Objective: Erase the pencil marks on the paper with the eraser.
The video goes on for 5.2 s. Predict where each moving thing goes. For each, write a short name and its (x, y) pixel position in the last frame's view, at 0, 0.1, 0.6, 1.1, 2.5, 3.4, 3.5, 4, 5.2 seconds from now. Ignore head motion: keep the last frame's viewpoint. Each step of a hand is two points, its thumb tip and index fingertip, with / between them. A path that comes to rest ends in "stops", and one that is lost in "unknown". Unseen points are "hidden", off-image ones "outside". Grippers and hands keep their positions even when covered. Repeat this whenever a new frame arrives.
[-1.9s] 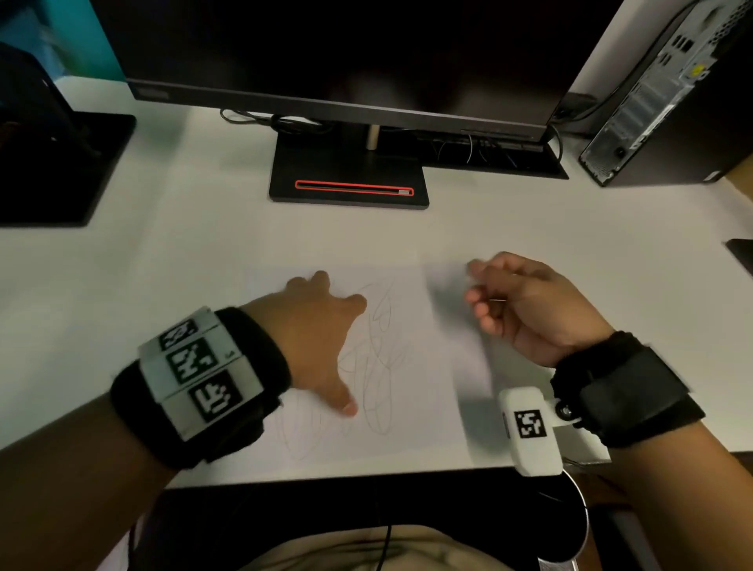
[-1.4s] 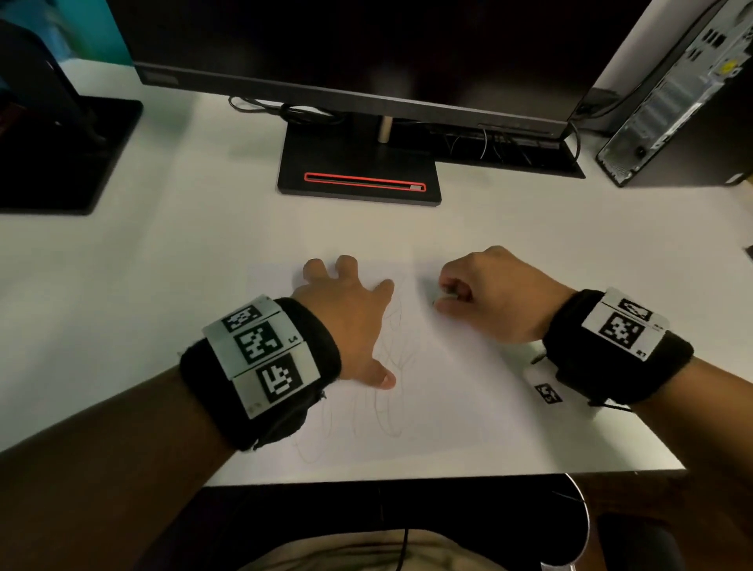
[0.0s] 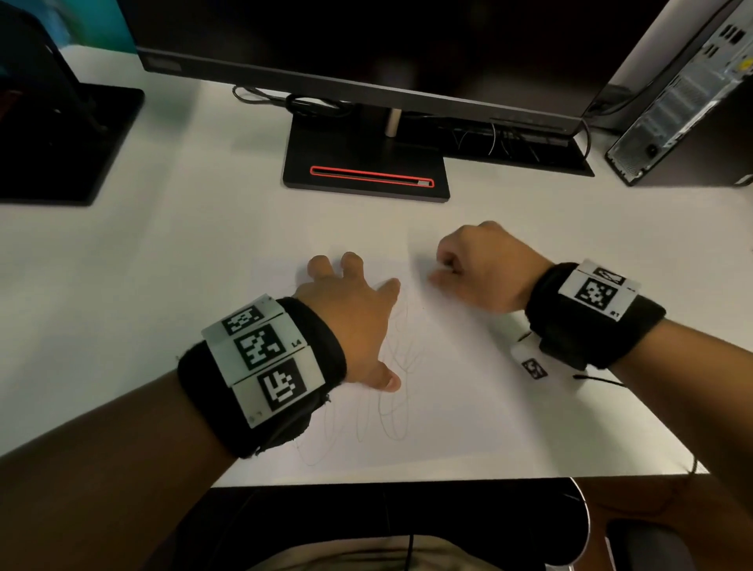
small white eraser: hidden hidden hidden hidden hidden (399, 318) (411, 301) (401, 322) (417, 341)
left hand: (398, 381)/(390, 282) (397, 381)/(385, 284) (395, 379)/(372, 281) (396, 378)/(367, 283) (396, 378)/(361, 285) stops
right hand: (433, 272)/(459, 280) (417, 284)/(441, 292) (413, 266)/(440, 275) (411, 264)/(441, 270) (411, 263)/(441, 274) (401, 308)/(434, 314) (412, 293)/(443, 302) (401, 316)/(431, 322) (414, 340)/(448, 346)

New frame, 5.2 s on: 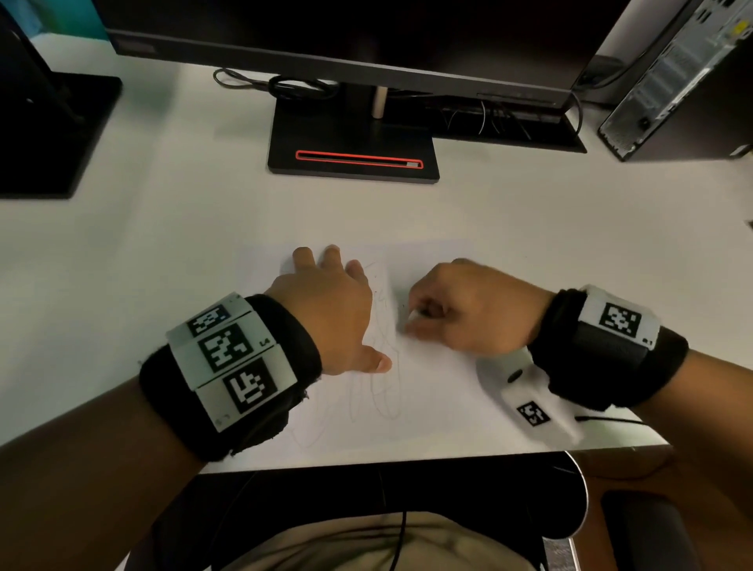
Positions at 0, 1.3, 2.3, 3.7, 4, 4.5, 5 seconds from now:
small white eraser: (407, 323) (401, 335) (402, 354) (400, 359) (403, 362) (401, 387) (402, 389)
left hand: (387, 361)/(349, 265) (384, 361)/(344, 269) (379, 408)/(348, 262) (382, 405)/(346, 259) stops
right hand: (405, 322)/(438, 326) (396, 337)/(429, 343) (397, 348)/(442, 356) (395, 353)/(437, 361) (400, 360)/(442, 367) (399, 382)/(442, 393) (398, 389)/(438, 396)

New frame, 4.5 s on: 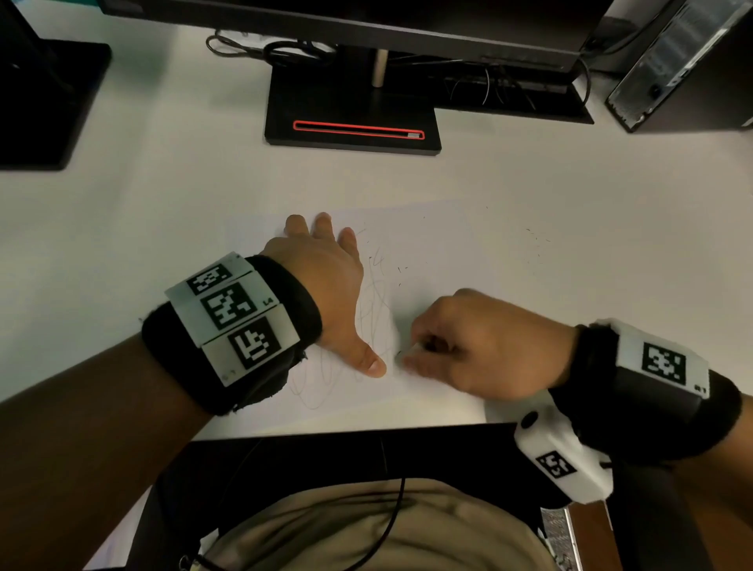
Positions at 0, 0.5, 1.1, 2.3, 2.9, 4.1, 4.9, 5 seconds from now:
small white eraser: (402, 357) (404, 359) (459, 279) (397, 282) (432, 209) (438, 272) (434, 275) (433, 284)
white paper sheet with pencil scribbles: (353, 307) (354, 307) (352, 304) (363, 319) (369, 319) (381, 318) stops
left hand: (385, 369)/(344, 229) (386, 370)/(345, 229) (388, 361)/(343, 225) (337, 382)/(339, 234) (343, 382)/(324, 222) (385, 379)/(373, 255) stops
right hand: (400, 351)/(443, 362) (400, 358)/(439, 365) (454, 283)/(480, 303) (396, 269)/(350, 302) (430, 203)/(423, 219) (434, 265)/(460, 287) (432, 266)/(469, 281) (431, 274)/(468, 288)

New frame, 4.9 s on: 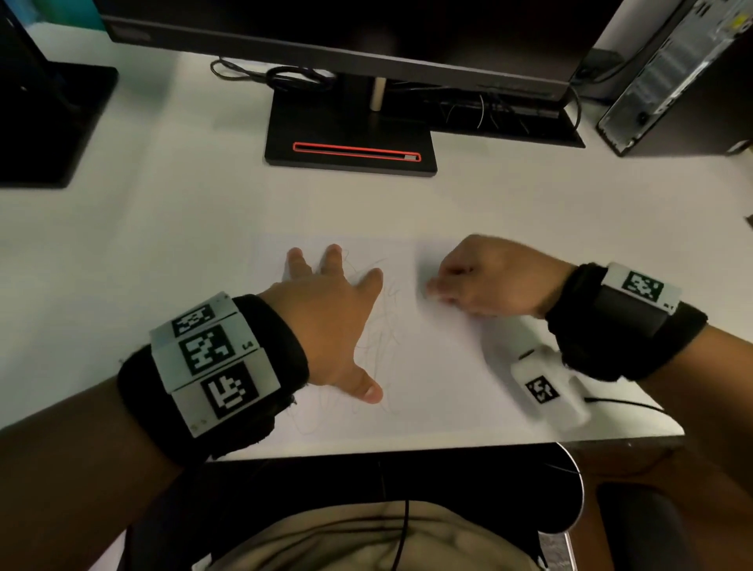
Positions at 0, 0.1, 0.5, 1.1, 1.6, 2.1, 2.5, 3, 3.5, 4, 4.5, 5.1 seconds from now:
small white eraser: (429, 294) (428, 304) (419, 363) (407, 330) (396, 338) (390, 350) (401, 320) (398, 300) (386, 315) (381, 317) (391, 287) (397, 273)
right hand: (428, 286)/(464, 301) (426, 294)/(463, 308) (416, 348)/(460, 357) (403, 318)/(446, 333) (396, 322)/(437, 334) (387, 333)/(429, 344) (398, 312)/(436, 326) (394, 293)/(436, 309) (384, 306)/(426, 317) (383, 301)/(426, 314) (389, 282)/(432, 295) (395, 266)/(436, 282)

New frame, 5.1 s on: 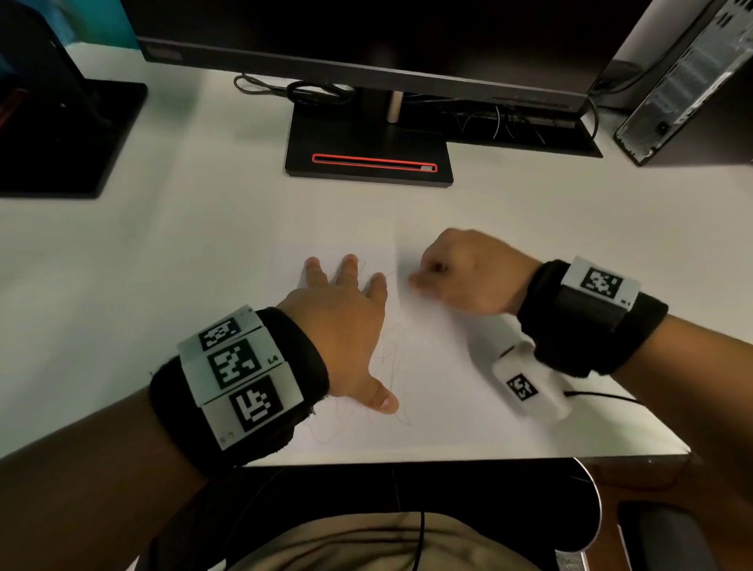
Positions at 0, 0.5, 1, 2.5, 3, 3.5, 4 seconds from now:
small white eraser: (413, 284) (411, 284) (407, 284) (418, 255) (397, 268) (383, 276) (372, 278)
left hand: (393, 407)/(376, 275) (393, 406)/(376, 275) (393, 408)/(375, 276) (395, 404)/(365, 268) (369, 362)/(355, 269) (371, 360)/(358, 258) (371, 362)/(355, 264)
right hand: (410, 276)/(452, 292) (403, 273)/(446, 289) (401, 275)/(446, 289) (416, 245)/(443, 263) (395, 257)/(421, 284) (384, 261)/(410, 282) (374, 262)/(408, 283)

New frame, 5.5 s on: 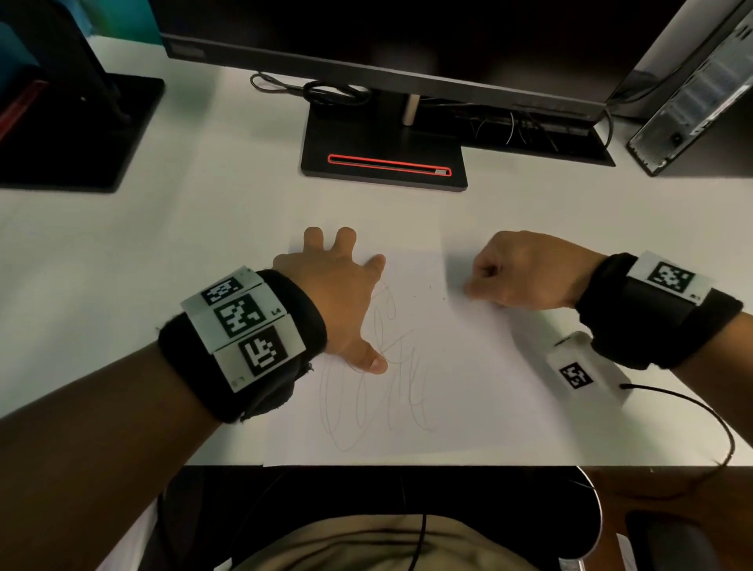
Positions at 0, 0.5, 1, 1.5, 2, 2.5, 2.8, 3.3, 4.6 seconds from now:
small white eraser: hidden (398, 303) (486, 286) (545, 255) (592, 245) (600, 261) (495, 313) (474, 245) hidden
left hand: (383, 369)/(373, 261) (372, 384)/(376, 266) (361, 400)/(353, 288) (339, 394)/(343, 284) (327, 374)/(360, 264) (324, 374)/(361, 275) (324, 373)/(361, 277) (333, 374)/(342, 268) (390, 429)/(370, 275)
right hand: (466, 283)/(504, 293) (389, 291)/(395, 315) (481, 283)/(456, 299) (534, 258)/(531, 266) (583, 242)/(580, 251) (596, 259)/(595, 273) (490, 307)/(468, 334) (472, 247)/(442, 265) (450, 364)/(479, 393)

